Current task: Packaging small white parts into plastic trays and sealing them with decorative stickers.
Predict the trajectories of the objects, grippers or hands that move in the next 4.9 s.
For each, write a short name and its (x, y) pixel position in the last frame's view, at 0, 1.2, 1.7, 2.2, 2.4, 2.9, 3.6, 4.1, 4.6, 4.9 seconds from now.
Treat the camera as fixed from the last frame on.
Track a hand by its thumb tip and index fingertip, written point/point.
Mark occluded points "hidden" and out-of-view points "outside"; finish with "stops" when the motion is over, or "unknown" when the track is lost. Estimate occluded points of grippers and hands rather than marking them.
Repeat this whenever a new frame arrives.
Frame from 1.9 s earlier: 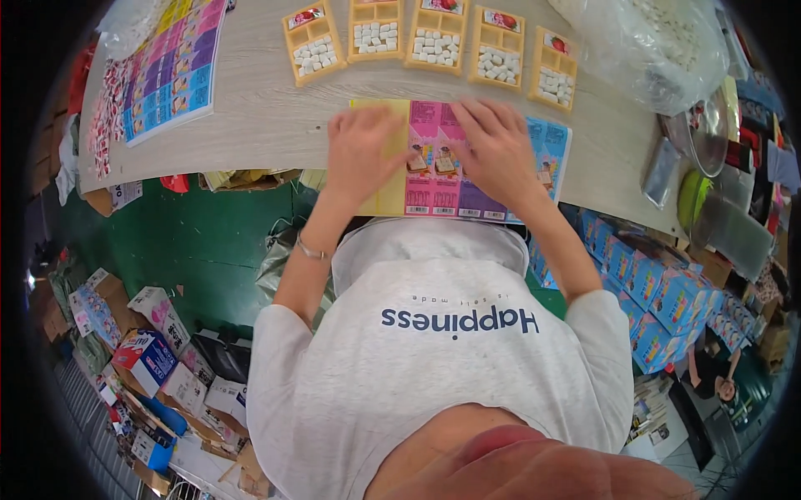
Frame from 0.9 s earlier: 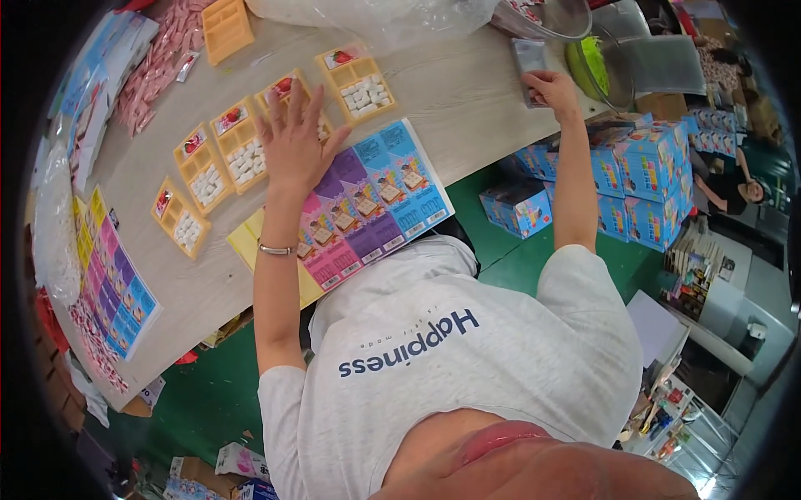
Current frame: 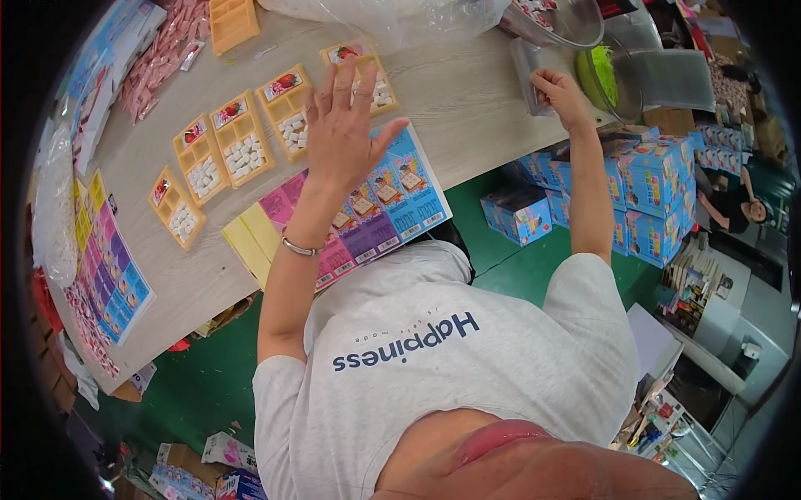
bunch of clear plastic lids: (536, 75) (304, 192) (302, 195) (269, 213) (273, 173) (295, 143) (312, 128) (275, 159) (270, 209) (275, 207)
clear plastic lid: hidden hidden hidden (362, 84) (298, 98) (355, 72) (358, 76) (328, 90) stops
left hand: (403, 117)/(378, 69) (264, 191)/(272, 139) (256, 191)/(273, 139) (250, 197)/(251, 162) (257, 154)/(258, 118) (289, 127)/(295, 101) (323, 96)/(318, 82) (235, 139)/(269, 103) (217, 210)/(248, 155) (223, 206)/(252, 154)
right hand: (530, 75)/(526, 80) (309, 206)/(307, 204) (305, 197)/(301, 201) (406, 79)/(389, 91) (315, 80)/(314, 97) (400, 44)/(386, 55) (377, 63)/(396, 43) (363, 75)/(376, 54) (267, 218)/(267, 217) (270, 212)/(270, 212)

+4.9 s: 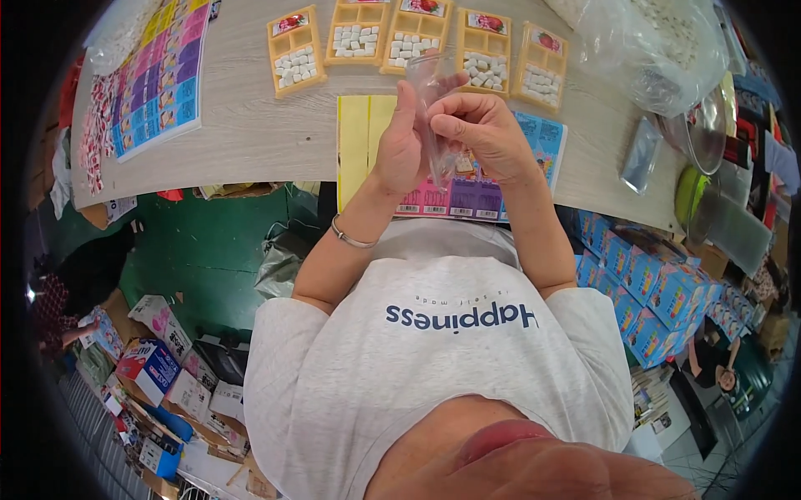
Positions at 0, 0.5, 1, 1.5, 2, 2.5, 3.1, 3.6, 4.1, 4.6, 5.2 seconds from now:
bunch of clear plastic lids: (437, 117) (399, 82) (417, 39) (430, 36) (422, 66) (418, 93) (422, 96) (367, 68) (350, 25) (356, 28) hidden
clear plastic lid: hidden (480, 70) (484, 50) stops
clear plastic lid: hidden hidden hidden hidden hidden hidden hidden (437, 68) (416, 32) stops
left hand: (389, 77)/(436, 55) (408, 68)/(393, 35) (464, 49)/outside (477, 47)/outside (380, 23)/(421, 1) (340, 58)/(421, 28) (337, 69)/(426, 33) (391, 57)/(352, 26) outside (393, 19)/outside (389, 13)/outside
right hand: (434, 118)/(428, 118) (482, 92)/(476, 98) (514, 53)/(524, 57) (506, 57)/(520, 28) (473, 80)/(476, 59) (422, 98)/(413, 98) (431, 103)/(422, 99) (452, 72)/(447, 83) (441, 18)/(436, 28) (393, 54)/(414, 10) (389, 77)/outside

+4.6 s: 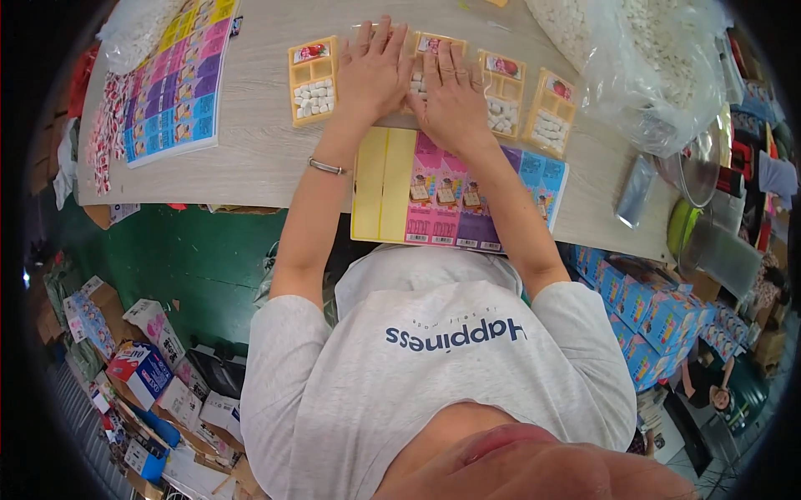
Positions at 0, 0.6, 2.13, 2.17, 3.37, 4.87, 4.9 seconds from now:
colorful sticker sheet: (459, 190) (459, 190) (459, 190) (459, 190) (459, 190) (450, 203) (450, 203)
pink sticker strip: (423, 187) (423, 187) (423, 187) (423, 187) (423, 187) (423, 187) (412, 204)
left hand: (409, 56)/(399, 21) (405, 49)/(399, 19) (388, 182)/(365, 142) (388, 181)/(366, 143) (423, 185)/(406, 144) (403, 154)/(396, 147) (402, 152)/(395, 148)
right hand: (407, 91)/(430, 49) (403, 113)/(426, 36) (606, 172)/(609, 168) (622, 176)/(625, 174) (659, 186)/(655, 186) (428, 159)/(425, 144) (425, 159)/(419, 144)

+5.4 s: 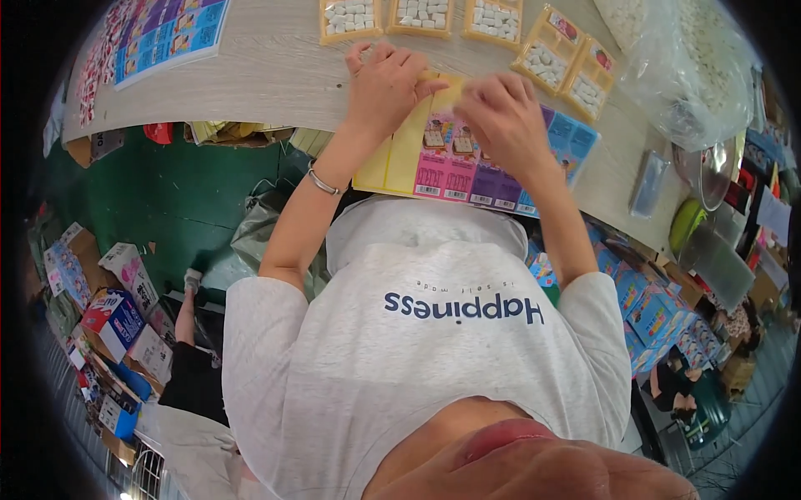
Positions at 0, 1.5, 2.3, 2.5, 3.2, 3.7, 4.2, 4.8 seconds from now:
yellow tray of white pieces: (350, 12) (350, 12) (399, 23) (431, 29) (496, 134) (341, 38) (299, 38) (299, 38)
pink sticker strip: (437, 140) outside (383, 13) (414, 23) (505, 120) (339, 40) (299, 27) (299, 27)
left hand: (439, 78)/(419, 72) outside/(316, 8) (365, 22)/(376, 2) (401, 31)/(393, 11) (473, 144)/(478, 122) (336, 54)/(336, 22) (460, 84)/(456, 69) (452, 70)/(445, 72)
right hand: (472, 115)/(465, 107) outside outside (473, 21)/(457, 3) (500, 134)/(503, 108) (514, 100)/(521, 78) (479, 89)/(484, 74) (473, 96)/(465, 79)

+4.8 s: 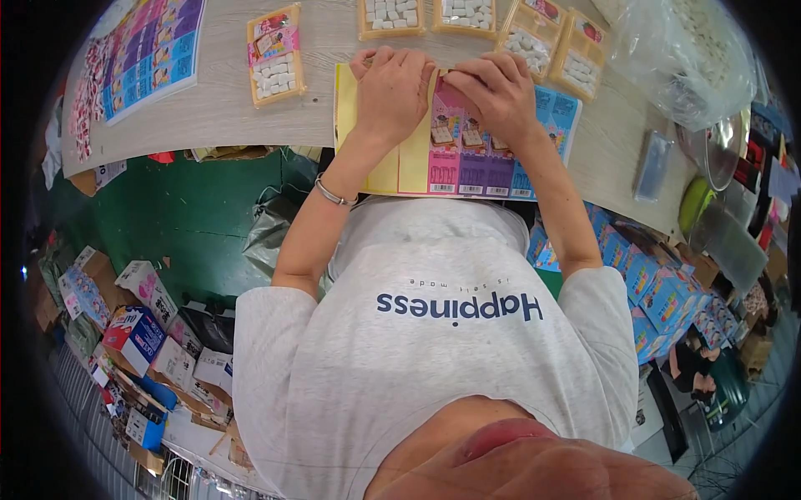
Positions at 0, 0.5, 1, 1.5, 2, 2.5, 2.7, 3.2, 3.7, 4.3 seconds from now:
yellow tray of white pieces: (392, 10) (392, 10) (392, 10) (392, 10) (392, 10) outside (425, 23) (488, 33) (456, 148) (299, 68)
pink sticker strip: (444, 131) (499, 219) outside outside outside outside outside (456, 35) (454, 140) (283, 61)
left hand: (431, 66)/(425, 69) (442, 60)/(421, 58) (298, 2)/outside outside outside/(367, 0) outside (384, 18)/outside (410, 15)/outside (432, 148)/(438, 144) (260, 82)/(248, 41)
right hand: (457, 89)/(445, 74) (575, 260)/(594, 250) outside outside outside outside outside (491, 63)/(490, 33) (473, 164)/(474, 140) (323, 61)/(333, 61)

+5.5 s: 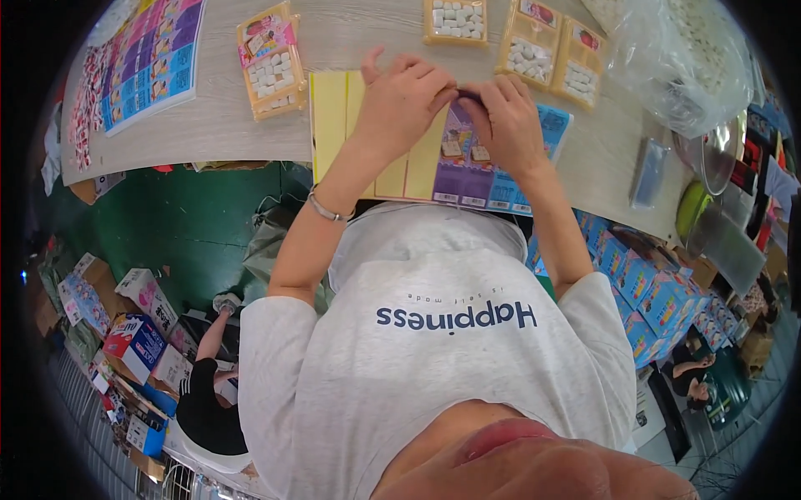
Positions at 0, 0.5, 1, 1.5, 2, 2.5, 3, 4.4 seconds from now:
yellow tray of white pieces: (456, 12) (456, 12) (456, 12) (456, 12) (456, 12) (468, 13) (487, 57) (449, 151)
clear plastic lid: (456, 12) (456, 12) (456, 12) (456, 12) (456, 12) (468, 13) (486, 58) hidden
purple sticker strip: (456, 145) (459, 148) (573, 181) outside outside outside (488, 41) (474, 151)
left hand: (453, 96)/(447, 83) (446, 84)/(440, 85) (480, 92)/(456, 49) outside outside (439, 7)/outside (455, 48)/(467, 30) (453, 170)/(466, 155)
right hand: (466, 104)/(466, 88) (470, 105)/(461, 89) (609, 126)/(630, 139) outside outside (523, 0)/outside (564, 58)/(540, 26) (493, 154)/(494, 149)

